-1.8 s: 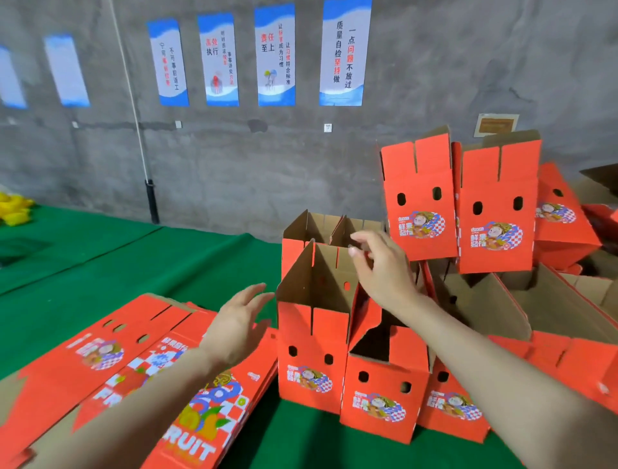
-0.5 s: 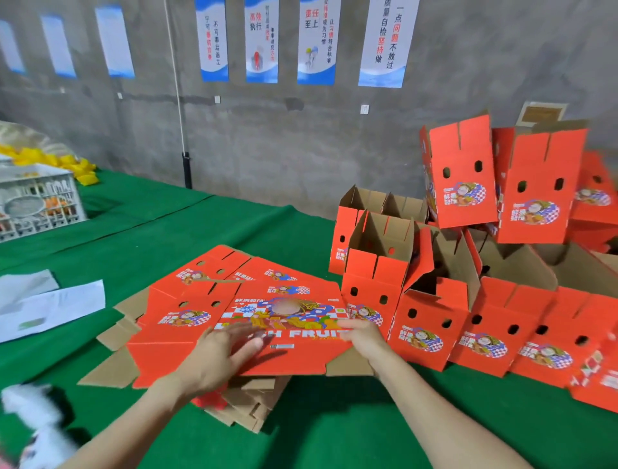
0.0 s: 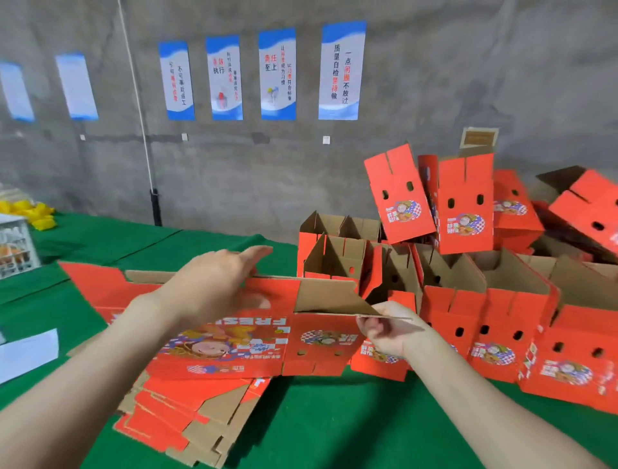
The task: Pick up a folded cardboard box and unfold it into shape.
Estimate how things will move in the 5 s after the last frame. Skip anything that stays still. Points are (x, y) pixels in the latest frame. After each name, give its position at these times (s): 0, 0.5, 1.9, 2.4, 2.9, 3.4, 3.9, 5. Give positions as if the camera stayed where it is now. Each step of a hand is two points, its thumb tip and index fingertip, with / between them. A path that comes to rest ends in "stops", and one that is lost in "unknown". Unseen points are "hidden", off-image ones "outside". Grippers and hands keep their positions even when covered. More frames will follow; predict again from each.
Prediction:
red cardboard fruit box: (237, 327) (351, 368) hidden (580, 395) (555, 391) (527, 406) (517, 397) (503, 408)
left hand: (275, 301)/(273, 248) (391, 281)/(376, 267) unknown
right hand: (366, 321)/(358, 313) (480, 309)/(473, 303) unknown

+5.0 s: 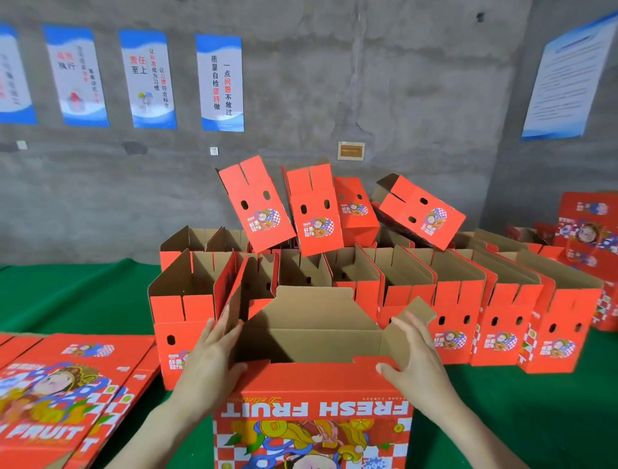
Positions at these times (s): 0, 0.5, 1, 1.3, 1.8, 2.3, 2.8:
red cardboard fruit box: (314, 396) (311, 395) (312, 395) (311, 392) (309, 413) (309, 422) (310, 429)
left hand: (242, 362)/(241, 311) (248, 357)/(258, 307) (261, 348)/(279, 308) (268, 348)/(277, 302) (254, 335)/(260, 331) (289, 363)/(276, 325) (287, 373)/(276, 323)
right hand: (375, 364)/(388, 315) (371, 356)/(328, 312) (367, 355)/(325, 310) (357, 358)/(335, 312) (374, 313)/(366, 310) (345, 357)/(331, 333) (345, 368)/(342, 355)

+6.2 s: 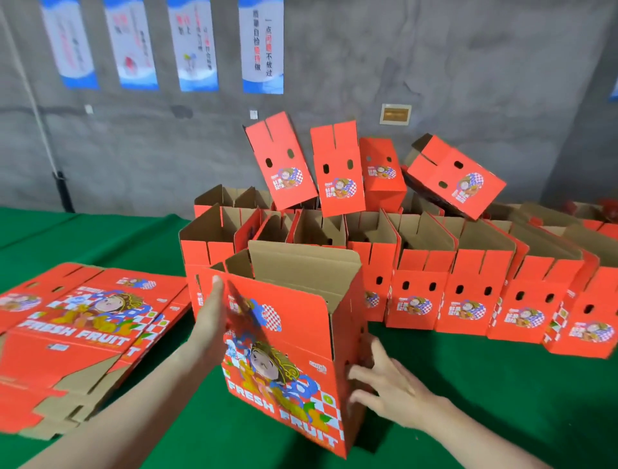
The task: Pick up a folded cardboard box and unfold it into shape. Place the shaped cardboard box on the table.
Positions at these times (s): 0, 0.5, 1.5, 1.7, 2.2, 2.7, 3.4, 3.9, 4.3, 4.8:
red cardboard fruit box: (290, 348) (276, 194) (209, 151) (240, 158) (260, 166) (233, 161) stops
red cardboard fruit box: (92, 319) (92, 319) (92, 319) (92, 319) (92, 319) (92, 319) (92, 319) outside outside outside
left hand: (221, 275)/(243, 283) (214, 224)/(209, 198) (196, 220)/(210, 211) (206, 227)/(214, 225) (204, 236)/(207, 222) (203, 234)/(207, 221) (182, 230)/(179, 221) (75, 345)/(76, 331) (90, 370)/(81, 353) (54, 306)/(76, 290)
right hand: (345, 394)/(341, 378) (315, 252)/(315, 231) (209, 169)/(204, 153) (235, 173)/(233, 158) (253, 189)/(251, 161) (245, 200)/(250, 180) (208, 198)/(208, 184) (134, 323)/(128, 313) (136, 356)/(145, 338) (136, 296)/(133, 293)

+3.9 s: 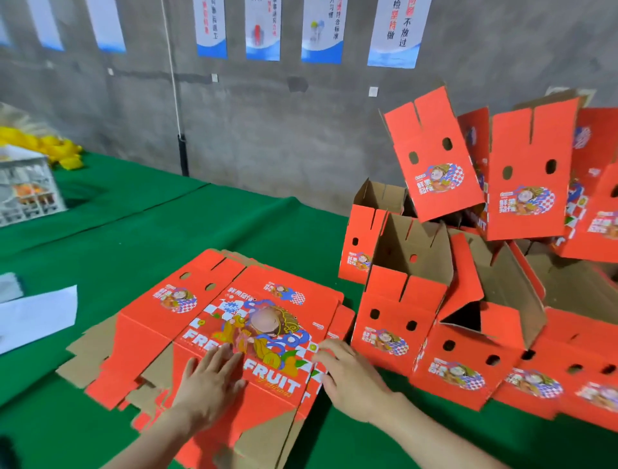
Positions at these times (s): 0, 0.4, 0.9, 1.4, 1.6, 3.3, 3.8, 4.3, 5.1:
red cardboard fruit box: (232, 334) (210, 376) (192, 370) (373, 436) outside outside outside hidden outside
left hand: (251, 376)/(240, 345) (263, 412)/(247, 378) (306, 398)/(296, 343) (440, 339)/(411, 302) (608, 380)/(539, 349) outside unknown
right hand: (320, 370)/(310, 351) (310, 406)/(315, 379) (338, 345)/(328, 334) (487, 405)/(476, 401) outside/(609, 445) outside outside outside outside

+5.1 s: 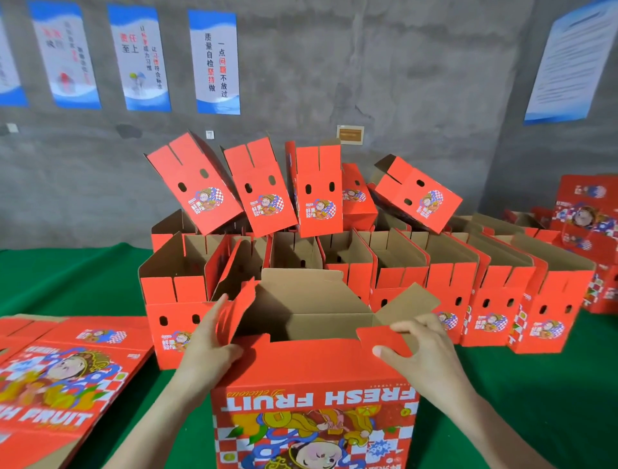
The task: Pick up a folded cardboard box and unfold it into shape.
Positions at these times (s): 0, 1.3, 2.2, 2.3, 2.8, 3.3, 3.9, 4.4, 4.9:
red cardboard fruit box: (317, 382) (317, 380) (316, 398) (318, 400) (320, 410) (317, 406) (319, 410) (313, 410) (317, 383)
left hand: (238, 353)/(229, 294) (266, 333)/(273, 324) (265, 342)/(276, 292) (263, 335)/(282, 316) (289, 351)/(282, 306) (289, 356)/(280, 307) (255, 308)/(250, 297) (205, 328)/(219, 349) (228, 318)/(235, 333)
right hand: (374, 349)/(387, 325) (358, 337)/(348, 301) (377, 337)/(369, 351) (382, 338)/(372, 350) (369, 336)/(365, 319) (347, 348)/(354, 313) (351, 335)/(358, 305) (406, 350)/(401, 370) (393, 341)/(382, 361)

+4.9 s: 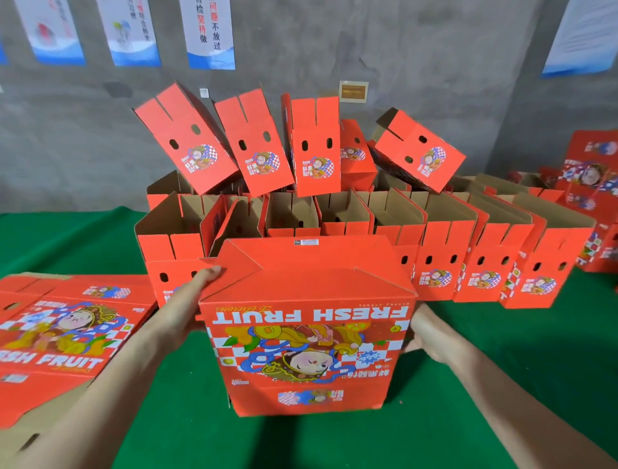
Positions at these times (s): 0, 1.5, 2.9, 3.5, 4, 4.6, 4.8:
red cardboard fruit box: (309, 329) (355, 241) (540, 137) (508, 155) (502, 151) (490, 139) hidden
left hand: (222, 269)/(229, 284) (254, 257)/(255, 248) (409, 215)/(409, 209) (404, 226)/(404, 229) (407, 229)/(404, 231) (293, 291)/(300, 280) (123, 405)/(115, 400)
right hand: (384, 291)/(372, 310) (366, 324)/(371, 275) (539, 180)/(533, 145) (487, 190)/(490, 165) (460, 188)/(466, 173) (344, 233)/(340, 236) (266, 349)/(264, 330)

